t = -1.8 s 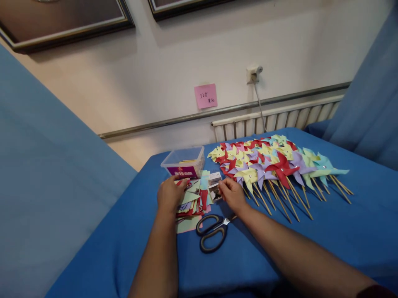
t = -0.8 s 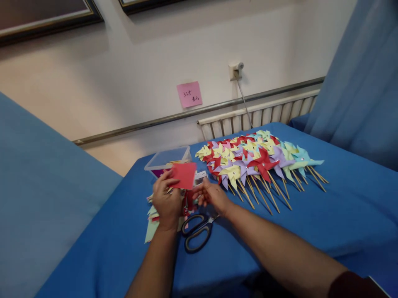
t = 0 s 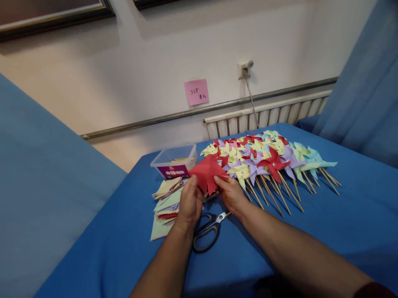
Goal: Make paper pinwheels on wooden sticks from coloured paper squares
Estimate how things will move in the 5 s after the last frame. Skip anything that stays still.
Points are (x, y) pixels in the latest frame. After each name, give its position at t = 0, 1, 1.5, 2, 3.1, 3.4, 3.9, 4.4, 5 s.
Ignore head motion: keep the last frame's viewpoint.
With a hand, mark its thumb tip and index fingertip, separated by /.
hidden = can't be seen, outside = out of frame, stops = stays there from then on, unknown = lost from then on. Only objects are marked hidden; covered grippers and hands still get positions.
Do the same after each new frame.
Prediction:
red paper square (pinwheel head): (208, 174) (203, 174) (201, 175) (205, 175) (207, 173) (205, 177) (196, 178) (203, 178) (209, 180)
left hand: (198, 176)/(203, 172) (199, 177)/(198, 174) (201, 178)/(198, 173) (204, 180)/(200, 173) (203, 181)/(203, 176) (202, 179)/(203, 175) (200, 178)/(198, 174) (204, 179)/(204, 175) (211, 183)/(211, 180)
right hand: (214, 177)/(214, 178) (213, 185)/(213, 191) (207, 187)/(207, 189) (214, 187)/(213, 180) (217, 179)/(218, 184) (215, 183)/(215, 186) (217, 193)/(207, 179) (210, 191)/(207, 190) (215, 185)/(216, 188)

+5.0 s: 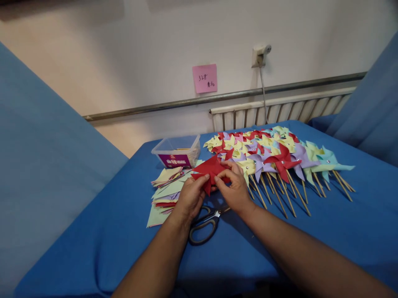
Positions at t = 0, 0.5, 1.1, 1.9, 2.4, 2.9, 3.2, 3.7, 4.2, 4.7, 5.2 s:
red paper square (pinwheel head): (210, 172) (211, 172) (211, 172) (216, 184) (217, 173) (214, 175) (209, 175) stops
left hand: (212, 175)/(212, 172) (214, 177)/(214, 172) (213, 175)/(213, 174) (215, 188)/(213, 180) (214, 177)/(210, 174) (215, 181)/(211, 180) (208, 177)/(206, 175) (206, 177)/(204, 173) (212, 178)/(207, 179) stops
right hand: (217, 177)/(217, 181) (217, 178)/(218, 183) (216, 177)/(218, 178) (217, 185)/(215, 170) (219, 173)/(224, 169) (215, 177)/(220, 172) (218, 182)/(221, 164) (209, 189)/(206, 189) (216, 180)/(217, 184) stops

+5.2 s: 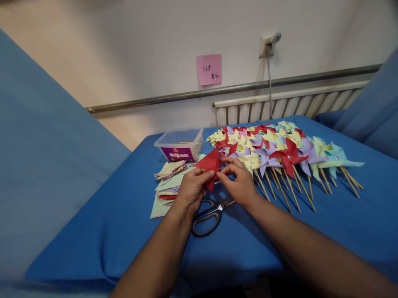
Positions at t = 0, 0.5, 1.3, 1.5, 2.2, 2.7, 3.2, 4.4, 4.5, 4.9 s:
red paper square (pinwheel head): (211, 166) (212, 167) (218, 178) (220, 182) (219, 173) (219, 174) (208, 168) (213, 171) stops
left hand: (217, 172)/(212, 173) (217, 173)/(213, 175) (216, 183)/(212, 184) (216, 189)/(213, 190) (220, 176)/(215, 178) (220, 177)/(214, 181) (209, 170)/(206, 169) (218, 174)/(216, 172) stops
right hand: (220, 173)/(221, 178) (219, 173)/(221, 177) (226, 166)/(232, 147) (220, 183)/(217, 163) (221, 170)/(226, 164) (220, 171)/(225, 165) (220, 180)/(218, 161) (222, 175)/(223, 180) stops

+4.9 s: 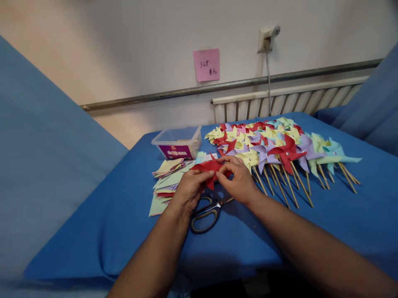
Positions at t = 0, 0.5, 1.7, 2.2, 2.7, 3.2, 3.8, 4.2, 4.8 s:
red paper square (pinwheel head): (210, 171) (210, 171) (218, 182) (217, 169) (215, 169) (205, 166) (211, 167) (211, 167) (215, 171)
left hand: (218, 172)/(216, 170) (218, 172)/(216, 170) (218, 184)/(214, 186) (219, 172)/(218, 169) (216, 171)/(214, 169) (207, 167)/(207, 166) (215, 171)/(213, 165) (216, 171)/(213, 166) (218, 174)/(216, 172)
right hand: (219, 173)/(221, 178) (219, 174)/(221, 179) (215, 181)/(215, 171) (219, 166)/(225, 161) (219, 168)/(223, 159) (214, 178)/(212, 176) (220, 171)/(220, 175) (220, 170)/(220, 175) (217, 170)/(222, 163)

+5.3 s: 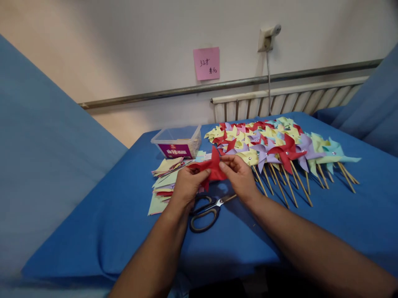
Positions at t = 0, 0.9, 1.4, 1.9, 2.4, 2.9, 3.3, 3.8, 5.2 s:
red paper square (pinwheel head): (213, 168) (198, 163) (199, 163) (199, 163) (200, 162) (201, 163) (200, 162) (201, 163) (213, 165)
left hand: (213, 169)/(210, 164) (200, 163)/(198, 158) (202, 163)/(199, 158) (202, 164)/(199, 159) (202, 163)/(199, 159) (203, 163)/(200, 159) (203, 163)/(200, 159) (203, 164)/(200, 159) (216, 169)/(213, 165)
right hand: (220, 165)/(221, 161) (214, 176)/(213, 177) (215, 174)/(215, 174) (216, 171)/(216, 172) (213, 169)/(216, 173) (213, 188)/(215, 189) (220, 186)/(218, 189) (221, 191)/(216, 192) (220, 169)/(217, 170)

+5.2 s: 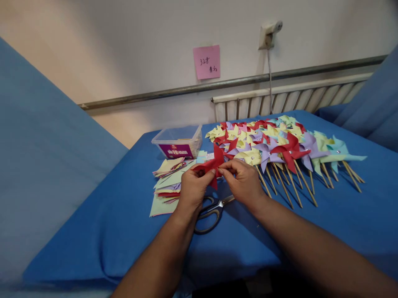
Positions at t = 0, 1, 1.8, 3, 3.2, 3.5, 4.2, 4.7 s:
red paper square (pinwheel head): (215, 165) (218, 162) (221, 163) (221, 165) (221, 165) (221, 164) (226, 157) (213, 157)
right hand: (222, 169)/(220, 170) (221, 170)/(219, 171) (217, 171)/(218, 166) (219, 170)/(220, 168) (220, 170)/(220, 168) (219, 169)/(219, 169) (227, 162)/(226, 163) (216, 171)/(212, 163)

